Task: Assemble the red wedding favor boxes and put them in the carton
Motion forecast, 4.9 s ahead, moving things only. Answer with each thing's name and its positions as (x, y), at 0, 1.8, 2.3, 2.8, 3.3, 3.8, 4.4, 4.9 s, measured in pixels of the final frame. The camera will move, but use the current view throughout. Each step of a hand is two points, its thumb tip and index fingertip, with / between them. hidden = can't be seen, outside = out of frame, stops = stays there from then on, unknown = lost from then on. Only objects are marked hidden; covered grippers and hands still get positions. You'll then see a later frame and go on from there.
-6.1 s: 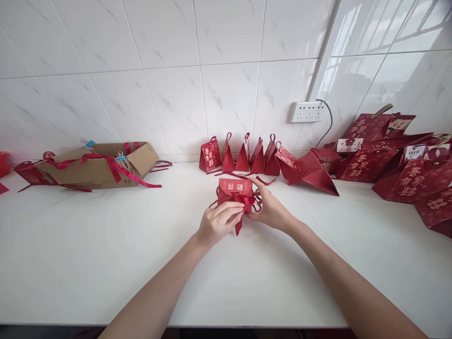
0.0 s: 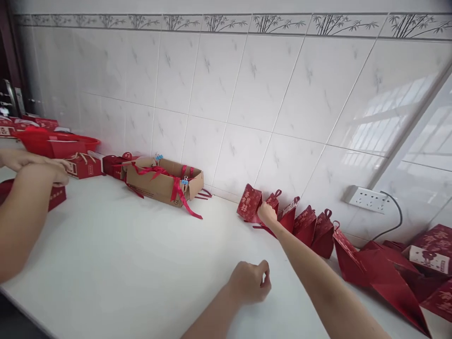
red triangular floral favor box with loop handle: (249, 203) outside (352, 338) (318, 287) (321, 295) (331, 313) outside outside
left hand: (263, 278)/(266, 276) (293, 270)/(289, 258) (333, 288)/(325, 284) (314, 265)/(298, 259) (306, 254)/(286, 250) (325, 268)/(320, 279) (344, 295)/(348, 310) (343, 293)/(339, 307)
right hand: (254, 204)/(257, 204) (338, 325)/(340, 333) unknown

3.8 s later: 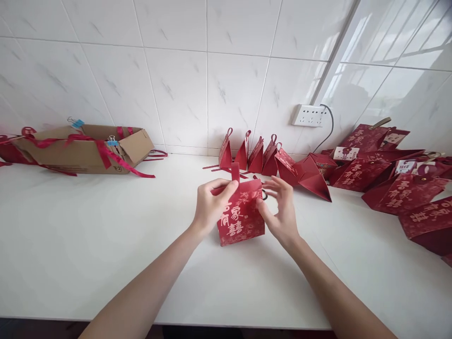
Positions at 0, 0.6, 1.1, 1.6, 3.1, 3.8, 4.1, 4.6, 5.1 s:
red triangular floral favor box with loop handle: (240, 213) (249, 222) (251, 223) (252, 223) (252, 224) (251, 223) (242, 210) (279, 190) (252, 190)
left hand: (238, 182)/(238, 192) (250, 196)/(253, 206) (250, 196)/(247, 206) (252, 195)/(249, 207) (253, 200)/(249, 199) (250, 198)/(248, 200) (221, 175)/(226, 182) (256, 205)/(269, 190) (229, 183)/(241, 189)
right hand: (258, 199)/(265, 181) (257, 204)/(254, 201) (258, 204)/(256, 205) (259, 200)/(265, 200) (258, 198)/(259, 200) (259, 198)/(260, 195) (251, 203)/(248, 197) (268, 191)/(262, 192) (280, 185)/(261, 190)

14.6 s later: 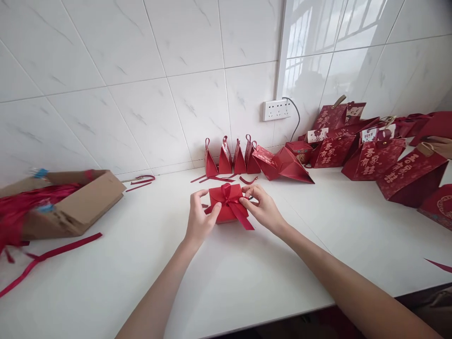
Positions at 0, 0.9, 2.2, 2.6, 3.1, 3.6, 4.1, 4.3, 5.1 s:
left hand: (218, 203)/(209, 193) (220, 204)/(221, 206) (235, 220)/(219, 203) (221, 207)/(220, 209) (216, 199)/(215, 205) (217, 199)/(213, 205) (214, 197)/(213, 207) (212, 197)/(211, 207) (224, 203)/(216, 202)
right hand: (241, 197)/(247, 201) (247, 194)/(252, 198) (238, 211)/(244, 213) (239, 207)/(245, 210) (241, 194)/(251, 200) (242, 192)/(251, 199) (242, 192)/(252, 200) (241, 191)/(251, 200) (245, 193)/(251, 200)

